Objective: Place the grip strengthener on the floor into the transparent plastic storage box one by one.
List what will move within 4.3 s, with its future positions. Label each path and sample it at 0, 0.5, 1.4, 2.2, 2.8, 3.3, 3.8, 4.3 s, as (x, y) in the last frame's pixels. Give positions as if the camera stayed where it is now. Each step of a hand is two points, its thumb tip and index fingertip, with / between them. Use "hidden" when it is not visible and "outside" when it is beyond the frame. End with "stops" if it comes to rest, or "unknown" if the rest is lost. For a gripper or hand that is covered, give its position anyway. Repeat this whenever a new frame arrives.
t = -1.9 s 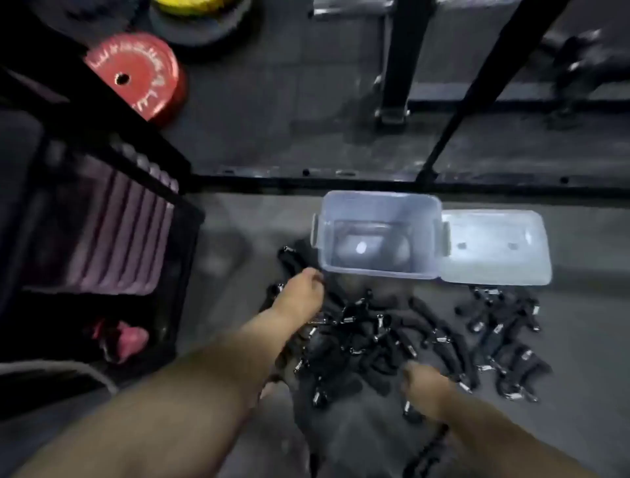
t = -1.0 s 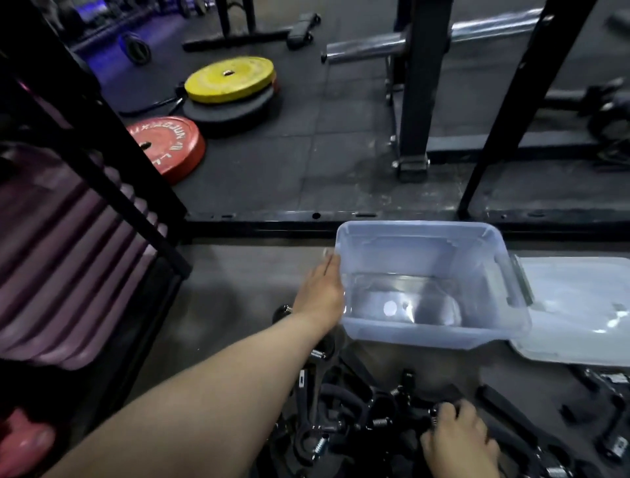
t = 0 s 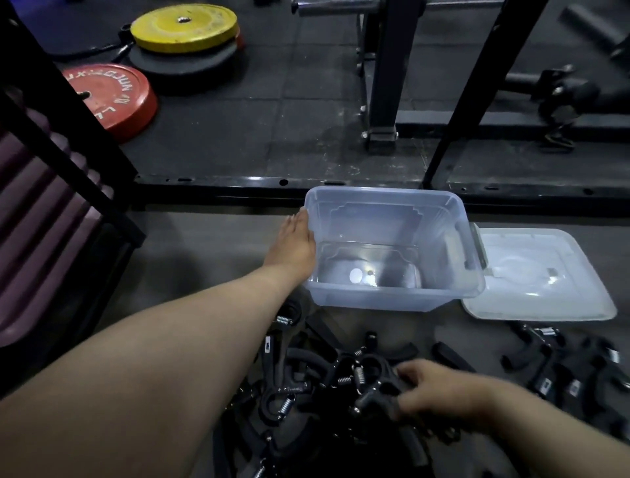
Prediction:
black grip strengthener: (389, 399) (385, 243) (347, 265) (338, 262) (344, 273) stops
left hand: (307, 230)/(302, 208) (304, 230)/(301, 202) (306, 233)/(302, 206) (306, 234)/(300, 206) (304, 251)/(303, 216) stops
right hand: (397, 421)/(388, 405) (380, 238)/(378, 242) (352, 286)/(361, 282) (347, 289)/(349, 273) (366, 283)/(369, 291) (365, 401)/(345, 350) (361, 379)/(322, 367) (338, 401)/(323, 387)

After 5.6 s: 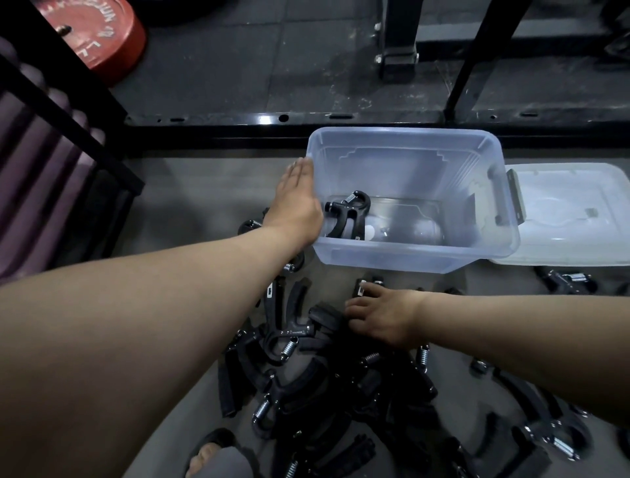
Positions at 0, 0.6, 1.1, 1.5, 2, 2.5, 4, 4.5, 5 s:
black grip strengthener: (352, 317) (362, 295) (410, 208) (397, 214) (393, 219) (390, 218) (393, 215) stops
left hand: (304, 196)/(304, 156) (308, 181)/(306, 161) stops
right hand: (371, 332)/(352, 323) (379, 296)/(374, 296) (412, 218)/(405, 219) (403, 227)/(405, 231) (410, 240)/(406, 219) (401, 226)/(408, 207) (409, 236)/(417, 230) (409, 235)/(412, 216) (411, 239)/(416, 209)

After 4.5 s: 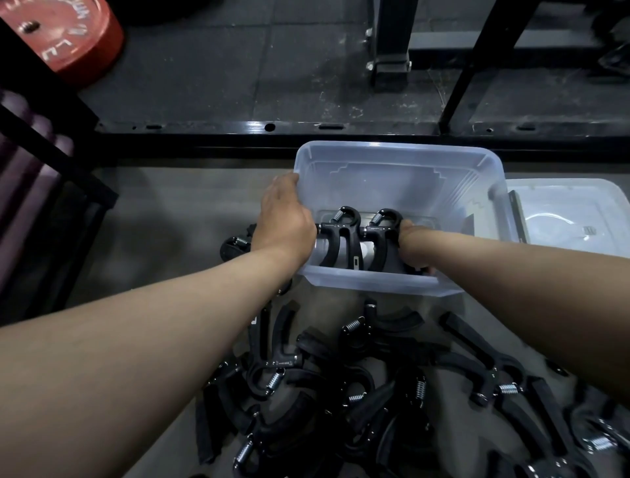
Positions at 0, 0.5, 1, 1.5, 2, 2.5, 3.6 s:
black grip strengthener: (386, 239) (387, 238) (371, 242) stops
black grip strengthener: (285, 287) (285, 287) (285, 287) (285, 287) (285, 287) (262, 262) (189, 155)
left hand: (295, 204)/(293, 172) (294, 204)/(293, 171) (293, 205)/(294, 173) (291, 220)/(292, 180) (265, 225)/(262, 200) (276, 280)/(258, 263) (150, 129)/(182, 171)
right hand: (403, 256)/(406, 233) (406, 259)/(411, 226) (358, 235)/(362, 231) (334, 249)/(342, 238) (290, 248)/(293, 206) (281, 250)/(284, 201) (281, 252)/(286, 200)

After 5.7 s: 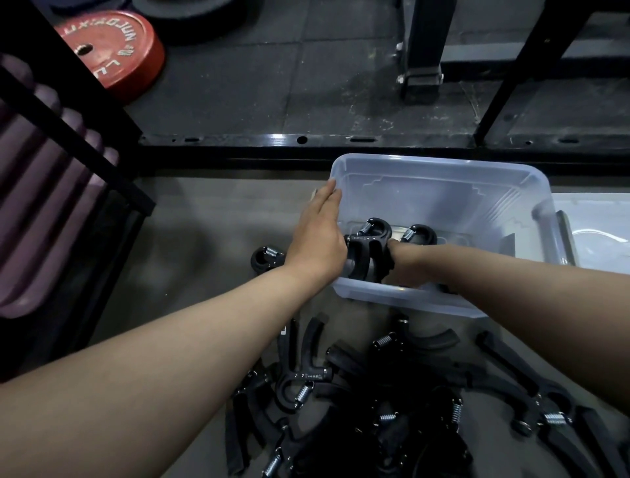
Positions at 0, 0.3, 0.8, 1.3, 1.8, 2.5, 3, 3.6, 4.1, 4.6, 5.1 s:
black grip strengthener: (371, 249) (371, 251) (374, 232) stops
black grip strengthener: (269, 260) (269, 260) (269, 260) (265, 274) (270, 280) (260, 269) (234, 208) (334, 193) (433, 225) (425, 253) (424, 252)
left hand: (326, 227)/(335, 187) (326, 225)/(334, 187) (276, 250)/(275, 230) (290, 291)/(279, 253) (267, 286)/(271, 256) (255, 265)/(262, 244) (259, 211)/(254, 198) (342, 181)/(319, 156) (331, 222)/(344, 181) (329, 221)/(345, 185) (329, 222)/(346, 186)
right hand: (390, 279)/(389, 271) (379, 244)/(383, 242) (307, 238)/(320, 193) (307, 237)/(319, 194) (309, 237)/(319, 195) (308, 237)/(319, 194) (308, 237)/(319, 195) (332, 208)/(332, 214) (444, 236)/(453, 243) (438, 256)/(453, 246) (440, 264)/(446, 249)

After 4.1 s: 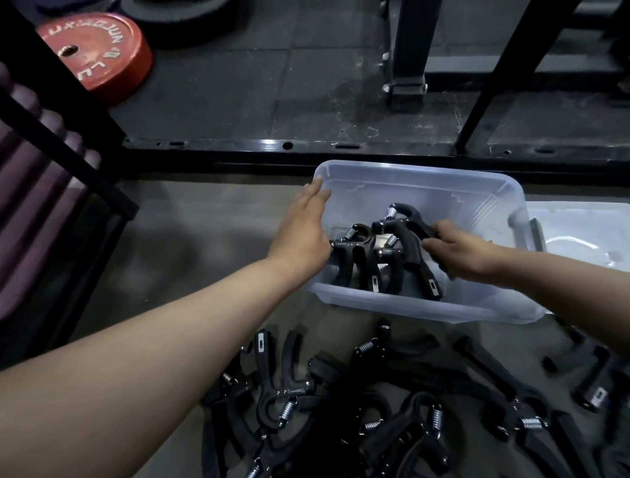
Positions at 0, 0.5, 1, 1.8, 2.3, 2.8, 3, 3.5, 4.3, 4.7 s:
black grip strengthener: (411, 232) (406, 259) (406, 258) (402, 257) (399, 246) stops
black grip strengthener: (223, 360) (223, 360) (223, 360) (223, 360) (223, 360) (223, 360) (223, 360) (218, 343) (222, 255) (270, 193)
left hand: (312, 228)/(326, 187) (311, 227)/(327, 191) (310, 228)/(328, 192) (311, 228)/(327, 193) (313, 230)/(320, 186) (296, 234)/(300, 202) (268, 264)/(270, 239) (241, 350)/(218, 315) (223, 234)/(253, 233) (280, 177)/(310, 191)
right hand: (424, 242)/(432, 249) (419, 261)/(434, 252) (421, 270)/(428, 255) (414, 269)/(428, 249) (332, 257)/(336, 256) (307, 281)/(309, 236) (283, 277)/(279, 233) (276, 280)/(278, 237) (277, 277)/(279, 234) (294, 215)/(297, 227)

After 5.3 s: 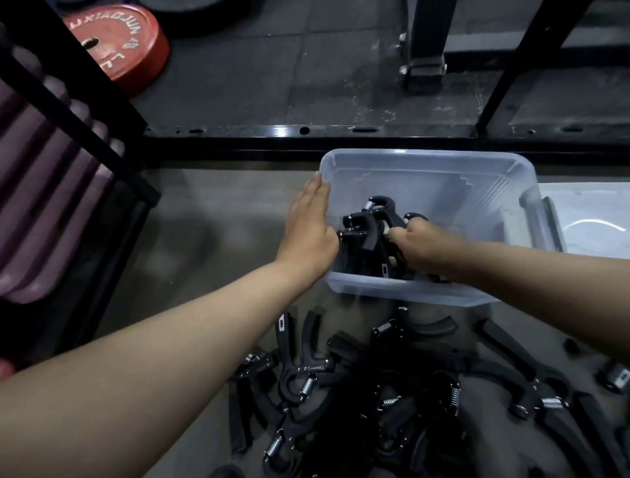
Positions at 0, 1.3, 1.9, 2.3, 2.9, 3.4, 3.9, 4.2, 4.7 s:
black grip strengthener: (375, 227) (361, 239) (351, 253) stops
black grip strengthener: (299, 361) (299, 361) (299, 361) (299, 361) (299, 361) (299, 358) (255, 281) (226, 197) (317, 178)
left hand: (316, 225)/(322, 178) (316, 225)/(323, 178) (302, 220)/(304, 207) (282, 323)/(284, 306) (263, 346)/(272, 300) (272, 353)/(293, 332) (246, 288)/(234, 299) (221, 193)/(237, 216) (302, 170)/(318, 197)
right hand: (394, 231)/(403, 253) (370, 264)/(381, 254) (305, 246)/(305, 211) (293, 263)/(292, 224) (294, 255)/(296, 214) (294, 257)/(296, 216) (293, 256)/(296, 215) (293, 255)/(294, 214) (347, 221)/(339, 196)

